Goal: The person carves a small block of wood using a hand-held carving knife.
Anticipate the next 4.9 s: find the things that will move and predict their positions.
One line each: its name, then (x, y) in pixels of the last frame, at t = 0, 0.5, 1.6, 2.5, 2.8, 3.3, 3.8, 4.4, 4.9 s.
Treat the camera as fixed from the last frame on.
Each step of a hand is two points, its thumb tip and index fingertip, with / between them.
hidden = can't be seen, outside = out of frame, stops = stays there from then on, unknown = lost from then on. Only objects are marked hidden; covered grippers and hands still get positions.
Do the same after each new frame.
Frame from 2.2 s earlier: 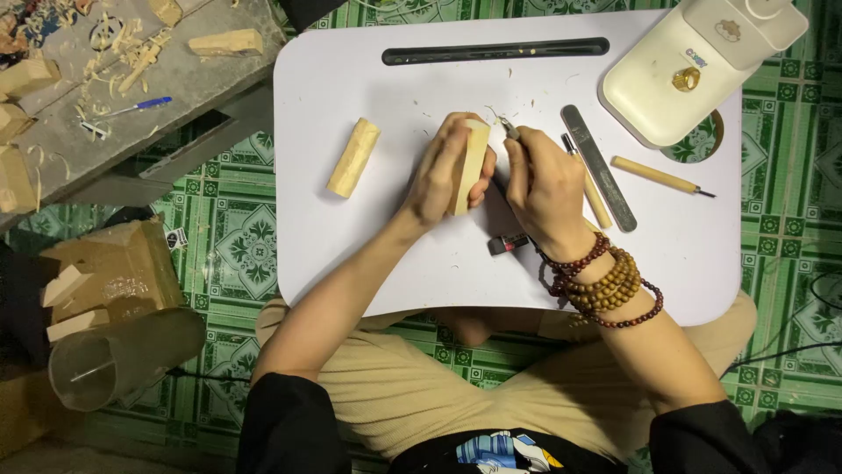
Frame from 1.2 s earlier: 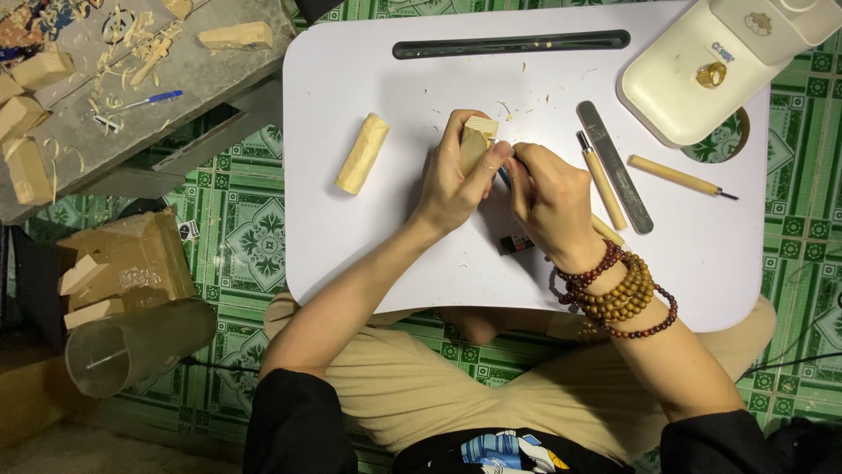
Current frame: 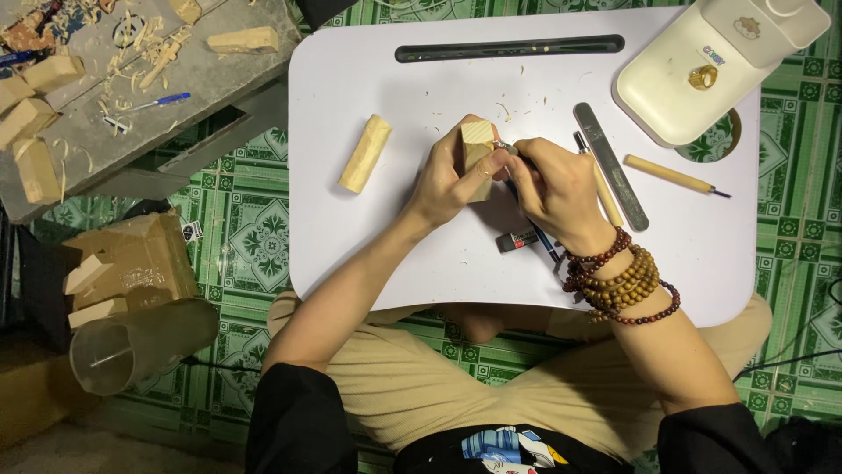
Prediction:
rectangular pale wood block: (478, 151) (475, 149) (480, 149) (496, 157) (487, 140) (481, 150) (479, 139) (488, 151) (490, 152)
wood-handled carving knife: (512, 150) (513, 155) (533, 142) (539, 164) (530, 162) (514, 147) (514, 147) (521, 135) (530, 134)
left hand: (509, 153)/(502, 150) (506, 152)/(493, 152) (484, 171)/(488, 124) (510, 174)/(503, 133) (493, 149)/(491, 111) (476, 135)/(490, 111) (499, 153)/(492, 113) (509, 157)/(504, 139) (491, 132)/(504, 102)
right hand: (511, 156)/(511, 158) (512, 163)/(512, 161) (528, 149)/(530, 148) (519, 167)/(519, 137) (512, 164)/(510, 137) (514, 154)/(510, 148) (516, 150)/(514, 146) (523, 139)/(522, 138) (530, 140)/(528, 130)

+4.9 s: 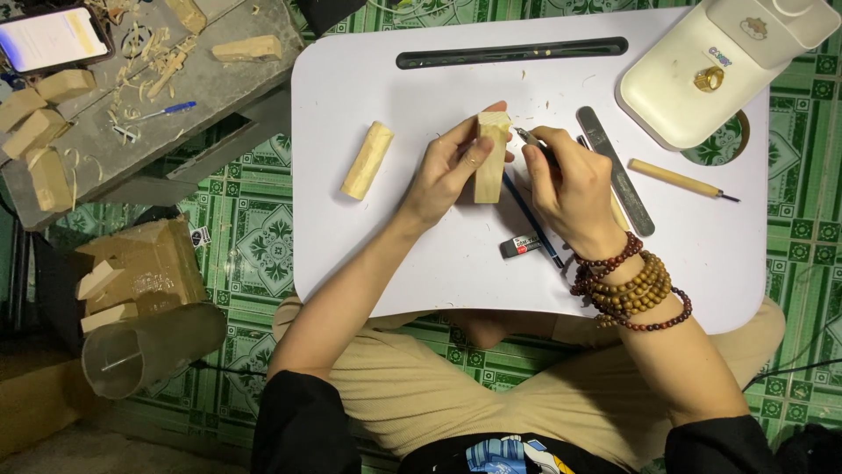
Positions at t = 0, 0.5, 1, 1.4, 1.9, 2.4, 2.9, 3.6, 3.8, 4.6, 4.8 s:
rectangular pale wood block: (491, 158) (482, 150) (481, 147) (488, 153) (492, 141) (490, 143) (509, 138) (482, 140) (482, 143) (474, 166) (472, 168)
wood-handled carving knife: (531, 140) (519, 147) (516, 153) (534, 132) (521, 148) (519, 152) (538, 142) (526, 139) (517, 144) (525, 147) (529, 142)
left hand: (491, 138)/(505, 107) (490, 143)/(498, 120) (499, 155)/(488, 140) (516, 159)/(499, 134) (501, 151)/(499, 121) (503, 152)/(495, 121) (506, 154)/(505, 118) (487, 141)/(493, 119) (501, 151)/(491, 126) (462, 126)/(500, 134) (450, 119)/(504, 147)
right hand: (531, 145)/(530, 136) (518, 151)/(518, 148) (516, 159)/(517, 157) (533, 140)/(532, 141) (520, 155)/(520, 151) (520, 156)/(520, 151) (518, 155)/(525, 130) (528, 146)/(519, 143) (523, 151)/(520, 148) (528, 155)/(522, 150) (532, 150)/(527, 147)

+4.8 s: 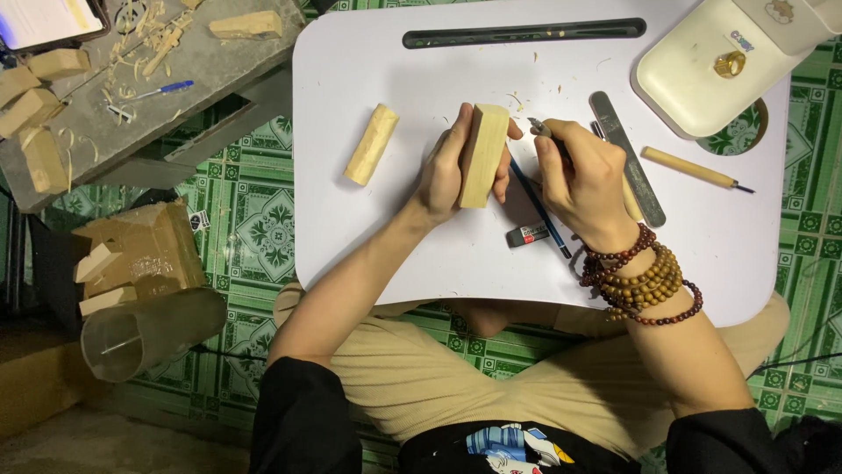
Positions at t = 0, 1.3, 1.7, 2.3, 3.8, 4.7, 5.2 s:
rectangular pale wood block: (483, 155) (483, 141) (490, 137) stops
wood-handled carving knife: (542, 129) (543, 119) (526, 135) (522, 139) (529, 128) (525, 140) (526, 140)
left hand: (462, 103)/(517, 134) (468, 112)/(500, 102) (500, 132)/(505, 110) (517, 139)/(501, 123) (528, 143)/(511, 135) (521, 137)/(490, 146) (521, 140)/(499, 133)
right hand: (546, 137)/(540, 134) (547, 129)/(548, 129) (532, 144)/(532, 137) (526, 148)/(523, 144) (536, 137)/(530, 138) (529, 148)/(521, 144) (531, 147)/(528, 152)

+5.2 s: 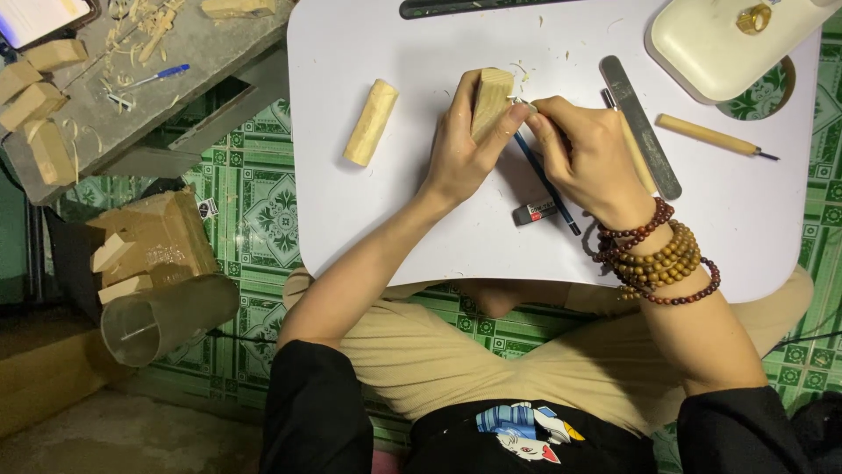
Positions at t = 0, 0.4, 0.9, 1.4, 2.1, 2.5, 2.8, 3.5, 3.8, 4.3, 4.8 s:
left hand: (522, 107)/(499, 101) (523, 112)/(500, 98) (523, 105)/(498, 119) (521, 107)/(503, 104) (518, 109)/(499, 99) (520, 105)/(493, 115) (521, 109)/(508, 101) (517, 109)/(503, 87) (518, 108)/(499, 104) (517, 98)/(507, 108) (515, 112)/(501, 91)

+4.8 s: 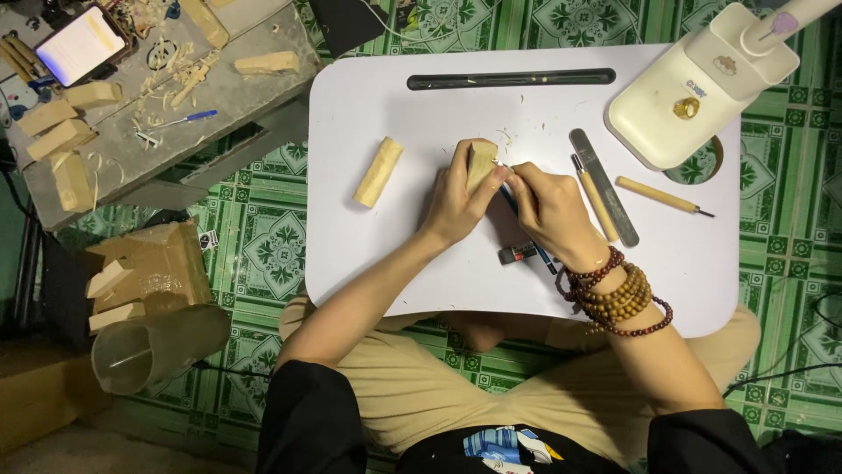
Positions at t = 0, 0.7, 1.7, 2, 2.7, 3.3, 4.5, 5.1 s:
left hand: (503, 171)/(490, 153) (508, 177)/(500, 152) (508, 168)/(496, 161) (507, 161)/(499, 168) (504, 170)/(495, 153) (509, 165)/(500, 161) (503, 165)/(494, 167) (501, 165)/(492, 155)

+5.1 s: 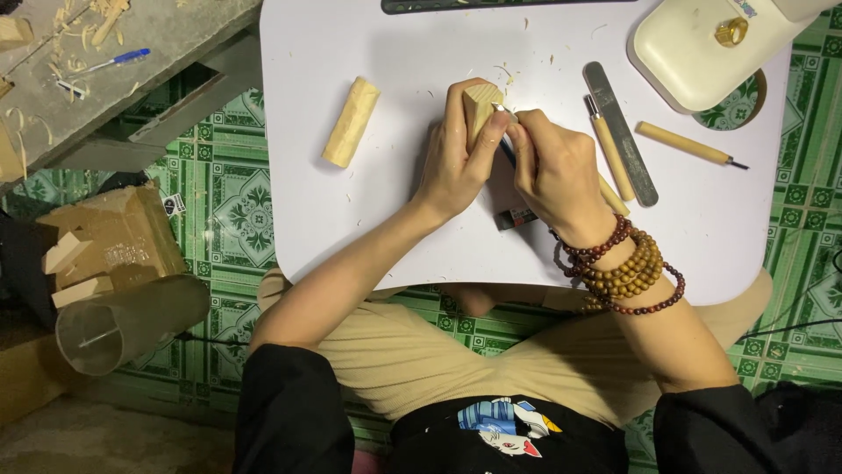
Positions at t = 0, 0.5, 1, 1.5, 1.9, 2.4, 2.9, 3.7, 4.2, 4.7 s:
rectangular pale wood block: (482, 113) (480, 115) (482, 113) (484, 116) (481, 114) (481, 114) (480, 120) (483, 137) stops
wood-handled carving knife: (512, 117) (529, 101) (517, 117) (514, 113) (517, 115) (516, 117) (519, 113) (520, 113) (510, 126) (508, 127)
left hand: (500, 114)/(488, 100) (500, 114)/(490, 106) (504, 116)/(489, 96) (500, 114)/(493, 100) (503, 118)/(489, 95) (501, 115)/(489, 97) (505, 114)/(490, 111) (476, 97)/(503, 113) (465, 93)/(511, 101) (465, 92)/(510, 81)
right hand: (516, 126)/(515, 131) (535, 110)/(528, 122) (521, 125)/(522, 130) (519, 121)/(519, 129) (522, 122)/(525, 132) (518, 124)/(522, 135) (523, 120)/(523, 129) (526, 120)/(527, 129) (514, 131)/(517, 140) (513, 133)/(518, 141)

